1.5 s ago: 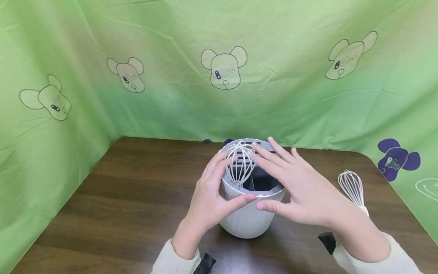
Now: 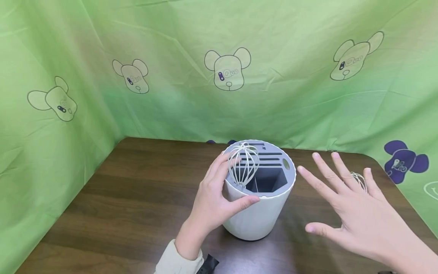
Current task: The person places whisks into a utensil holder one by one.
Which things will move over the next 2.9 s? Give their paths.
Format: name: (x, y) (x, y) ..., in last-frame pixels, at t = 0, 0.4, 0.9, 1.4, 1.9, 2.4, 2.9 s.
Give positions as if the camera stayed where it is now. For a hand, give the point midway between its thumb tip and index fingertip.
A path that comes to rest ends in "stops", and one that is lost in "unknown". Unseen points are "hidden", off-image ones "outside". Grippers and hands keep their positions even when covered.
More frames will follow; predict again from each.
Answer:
right hand: (315, 199) (333, 197) (350, 194) (363, 191) (379, 190) (388, 190) (387, 194)

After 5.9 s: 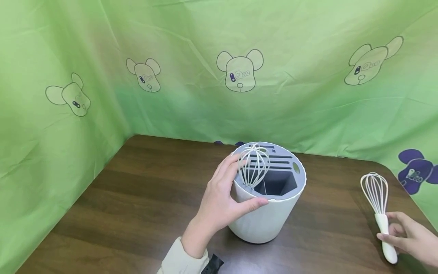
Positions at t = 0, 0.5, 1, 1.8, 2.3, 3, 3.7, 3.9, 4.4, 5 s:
white silicone whisk: (381, 215) (382, 207) (379, 203) (367, 195) (358, 190) (344, 183) (334, 178) (331, 177) (328, 174) (321, 168)
right hand: (393, 225) (389, 218) (389, 217) (376, 208) (369, 203) (355, 196) (344, 193) (341, 193) (338, 191) (331, 187)

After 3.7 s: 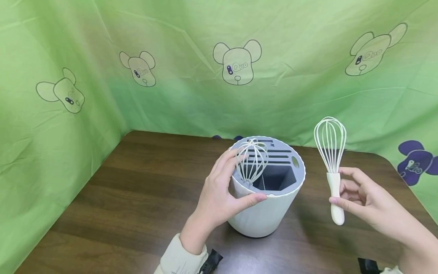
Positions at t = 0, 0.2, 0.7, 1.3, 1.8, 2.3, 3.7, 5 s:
white silicone whisk: (333, 173) (331, 172) (327, 169) (321, 163) (318, 155) (314, 141) (289, 157) hidden
right hand: (343, 188) (341, 187) (338, 186) (330, 182) (323, 174) (316, 161) (294, 166) unknown

